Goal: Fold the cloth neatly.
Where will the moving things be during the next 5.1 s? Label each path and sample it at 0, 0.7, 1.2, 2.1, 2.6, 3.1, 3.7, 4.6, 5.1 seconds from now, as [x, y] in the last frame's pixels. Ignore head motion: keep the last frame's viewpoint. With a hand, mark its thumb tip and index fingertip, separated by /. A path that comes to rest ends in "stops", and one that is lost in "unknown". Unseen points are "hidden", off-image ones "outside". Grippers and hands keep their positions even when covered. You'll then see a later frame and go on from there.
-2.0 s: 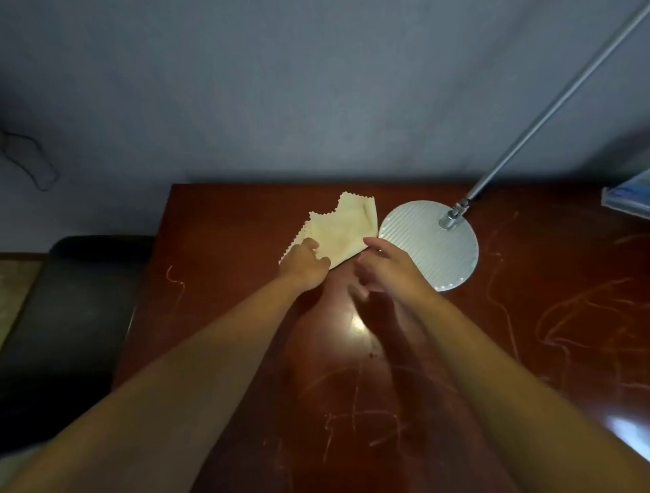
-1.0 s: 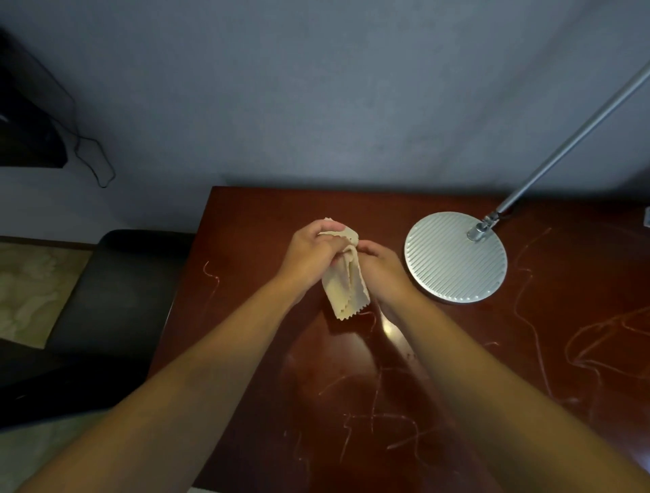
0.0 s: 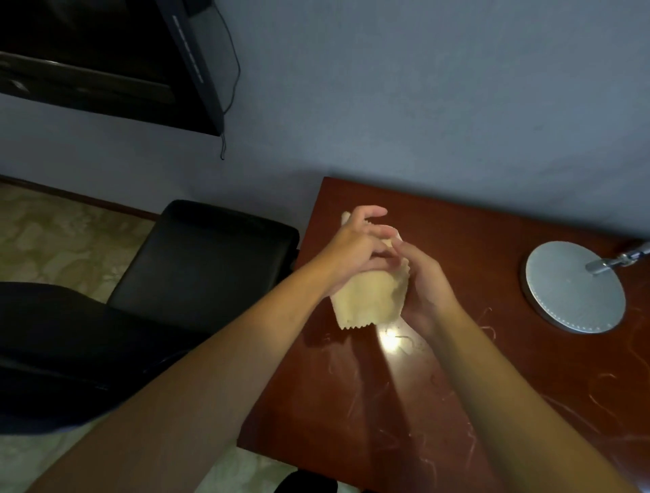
yellow cloth with zigzag edges: [370, 282] [376, 283] [395, 268] [394, 299] [384, 245] [371, 251] [391, 249] [390, 351] [417, 317]
left hand: [383, 252]/[386, 216] [393, 255]/[373, 251] [406, 268]/[406, 267] [357, 241]/[373, 277] [353, 229]/[367, 220] [317, 220]/[320, 224] [339, 211]/[346, 210] [364, 301]/[372, 303] [399, 277]/[400, 273]
right hand: [387, 246]/[371, 246] [386, 249]/[373, 253] [420, 251]/[424, 261] [417, 260]/[400, 261] [412, 249]/[406, 230] [437, 256]/[423, 241] [442, 239]/[415, 220] [406, 335]/[407, 341] [440, 315]/[434, 317]

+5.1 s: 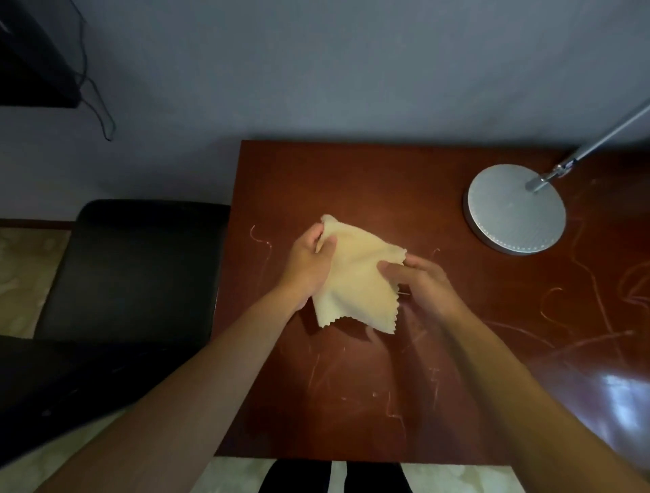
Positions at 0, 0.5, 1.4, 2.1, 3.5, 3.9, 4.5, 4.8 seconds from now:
yellow cloth with zigzag edges: [357, 275] [370, 264] [376, 257] [374, 256] [379, 171] [388, 194] [373, 232] [368, 217]
left hand: [332, 237]/[334, 231] [390, 206]/[374, 199] [389, 195]/[391, 201] [383, 204]/[379, 182] [365, 133]/[356, 113] [364, 211]/[363, 201] [353, 221]/[345, 228] [350, 195]/[348, 198]
right hand: [378, 269]/[374, 272] [409, 219]/[410, 231] [396, 212]/[409, 220] [412, 202]/[417, 215] [410, 125]/[417, 126] [412, 198]/[415, 197] [394, 220]/[394, 212] [381, 220]/[388, 195]

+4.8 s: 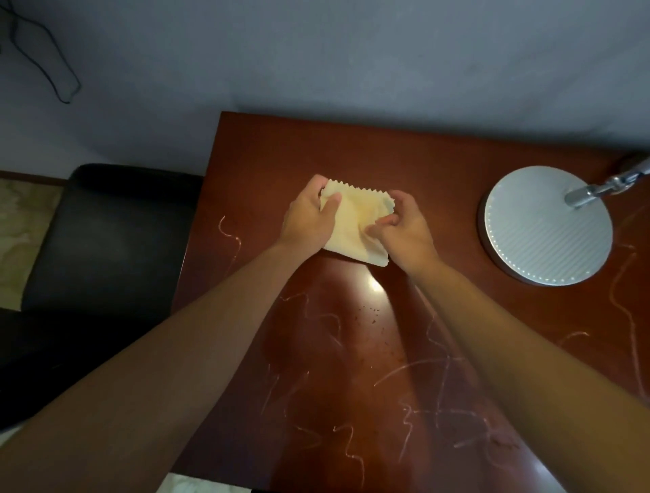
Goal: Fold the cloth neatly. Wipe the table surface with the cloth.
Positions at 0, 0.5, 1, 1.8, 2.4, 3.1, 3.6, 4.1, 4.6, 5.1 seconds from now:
yellow cloth with zigzag edges: [355, 222] [357, 230] [348, 242] [321, 222] [241, 263] [218, 285] [253, 241] [253, 247] [240, 270] [232, 312]
left hand: [335, 193]/[333, 196] [339, 216]/[327, 205] [327, 241]/[311, 227] [177, 316]/[174, 308] [173, 318]/[182, 324] [172, 323]/[180, 319] [172, 325]/[180, 332] [171, 326]/[179, 331] [165, 327]/[179, 333] [170, 326]/[174, 325]
right hand: [370, 227]/[384, 195] [383, 222]/[388, 209] [374, 233]/[379, 206] [289, 223]/[300, 193] [207, 279]/[199, 253] [187, 303]/[189, 273] [223, 250]/[223, 222] [222, 255]/[224, 224] [208, 281]/[208, 250] [200, 330]/[196, 295]

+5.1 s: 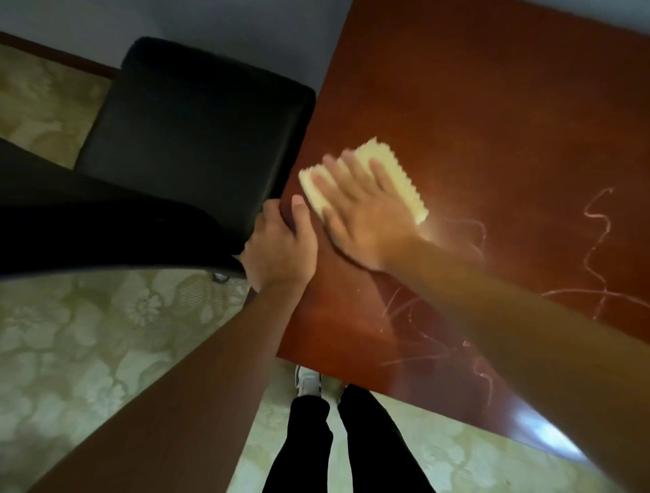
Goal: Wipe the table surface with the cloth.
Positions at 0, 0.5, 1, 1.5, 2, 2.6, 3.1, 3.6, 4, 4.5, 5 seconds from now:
yellow cloth with zigzag edges: [364, 195] [360, 311] [411, 267] [448, 325] [430, 367] [399, 336] [426, 308] [448, 191] [448, 284] [408, 342] [332, 233]
left hand: [293, 196]/[283, 205] [312, 203]/[284, 203] [323, 219]/[278, 191] [372, 257]/[367, 205] [383, 266]/[392, 228] [381, 262]/[383, 230] [369, 266]/[380, 230] [372, 262]/[374, 228] [371, 259]/[376, 231] [351, 262]/[357, 250] [279, 257]/[265, 244]
right hand: [327, 207]/[318, 172] [316, 317]/[320, 273] [372, 261]/[386, 222] [408, 315]/[424, 276] [388, 359]/[396, 315] [351, 343]/[354, 297] [385, 302]/[388, 262] [411, 188]/[412, 153] [407, 286]/[403, 246] [365, 343]/[366, 300] [296, 239]/[291, 200]

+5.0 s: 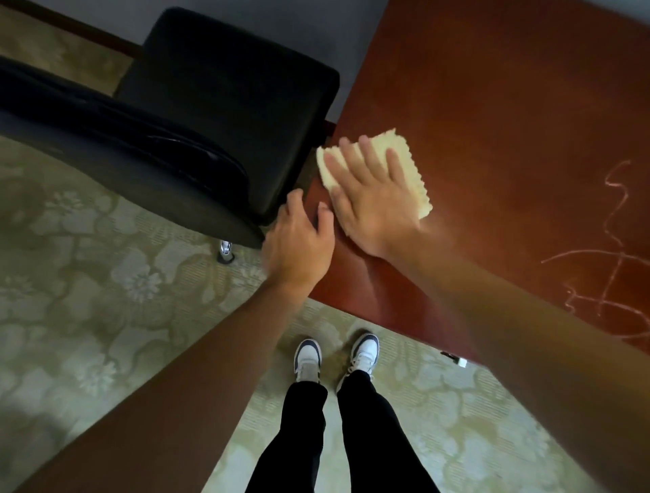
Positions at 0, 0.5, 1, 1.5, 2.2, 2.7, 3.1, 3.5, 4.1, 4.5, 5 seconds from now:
yellow cloth with zigzag edges: [375, 183] [395, 132] [383, 116] [407, 143] [394, 172] [417, 282] [505, 297] [591, 330] [606, 280] [585, 269] [574, 266]
left hand: [321, 203]/[304, 194] [321, 174]/[312, 188] [321, 176]/[313, 193] [322, 175]/[311, 191] [312, 170]/[310, 189] [332, 193]/[316, 172] [430, 222]/[434, 199] [527, 247]/[531, 206] [527, 248]/[527, 206] [529, 243]/[525, 205] [520, 245]/[520, 206]
right hand: [340, 185]/[335, 151] [359, 134]/[357, 106] [347, 111]/[343, 87] [373, 139]/[367, 117] [361, 170]/[357, 144] [380, 274]/[384, 240] [471, 279]/[483, 249] [558, 309]/[572, 278] [570, 266]/[574, 232] [548, 267]/[542, 229] [534, 270]/[525, 231]

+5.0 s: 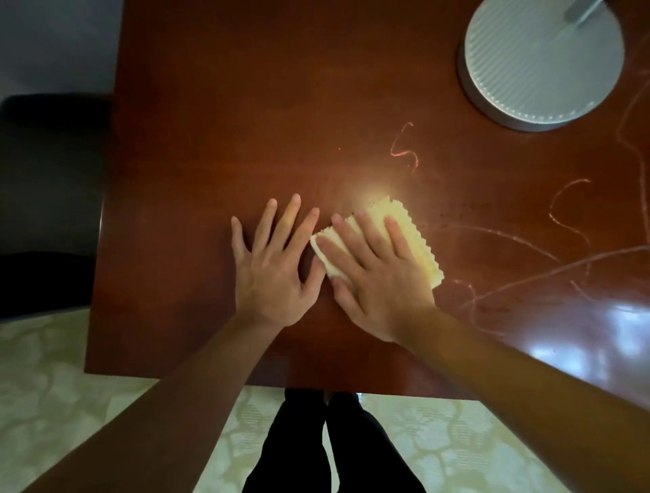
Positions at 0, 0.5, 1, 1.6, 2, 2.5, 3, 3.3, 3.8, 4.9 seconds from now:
yellow cloth with zigzag edges: [378, 256] [365, 223] [358, 112] [413, 147] [385, 227] [407, 152] [417, 161] [398, 275] [400, 185] [443, 308]
left hand: [317, 253]/[311, 211] [317, 254]/[306, 211] [318, 258]/[305, 211] [318, 256]/[306, 211] [319, 252]/[304, 210] [318, 242]/[309, 207] [314, 243]/[306, 206] [315, 242]/[308, 208] [295, 253]/[300, 242] [373, 277]/[374, 249]
right hand: [335, 276]/[325, 234] [326, 233]/[324, 194] [318, 111]/[321, 76] [371, 154]/[370, 117] [348, 239]/[337, 201] [368, 169]/[352, 136] [378, 173]/[365, 137] [357, 291]/[346, 250] [358, 184]/[358, 146] [400, 311]/[393, 271]

